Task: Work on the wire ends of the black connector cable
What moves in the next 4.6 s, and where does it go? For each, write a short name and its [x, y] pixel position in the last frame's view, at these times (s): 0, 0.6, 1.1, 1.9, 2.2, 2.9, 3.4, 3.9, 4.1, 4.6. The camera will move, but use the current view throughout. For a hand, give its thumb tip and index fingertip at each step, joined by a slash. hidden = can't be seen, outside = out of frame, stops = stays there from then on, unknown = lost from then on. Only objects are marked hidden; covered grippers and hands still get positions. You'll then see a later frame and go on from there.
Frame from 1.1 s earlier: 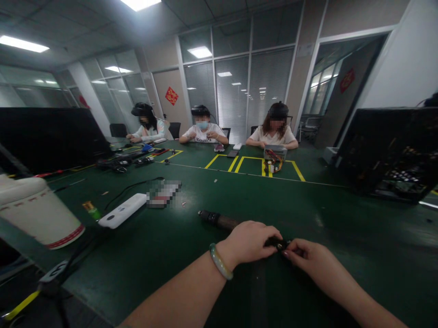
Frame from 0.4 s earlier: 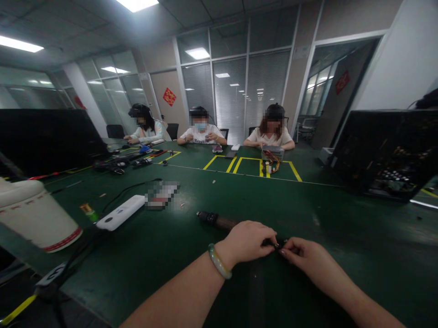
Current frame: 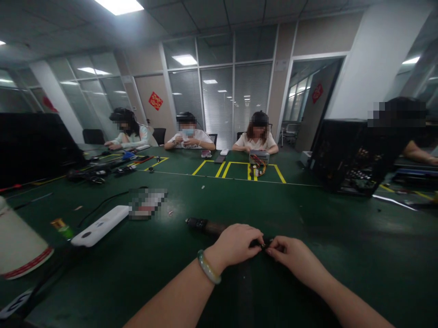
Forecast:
left hand: [261, 249]/[263, 244] [261, 249]/[264, 245] [261, 249]/[265, 245] [260, 249]/[262, 236] [261, 250]/[262, 244] [261, 249]/[265, 243] [261, 249]/[264, 239] [260, 249]/[264, 239] [261, 249]/[264, 246] [260, 249]/[265, 244]

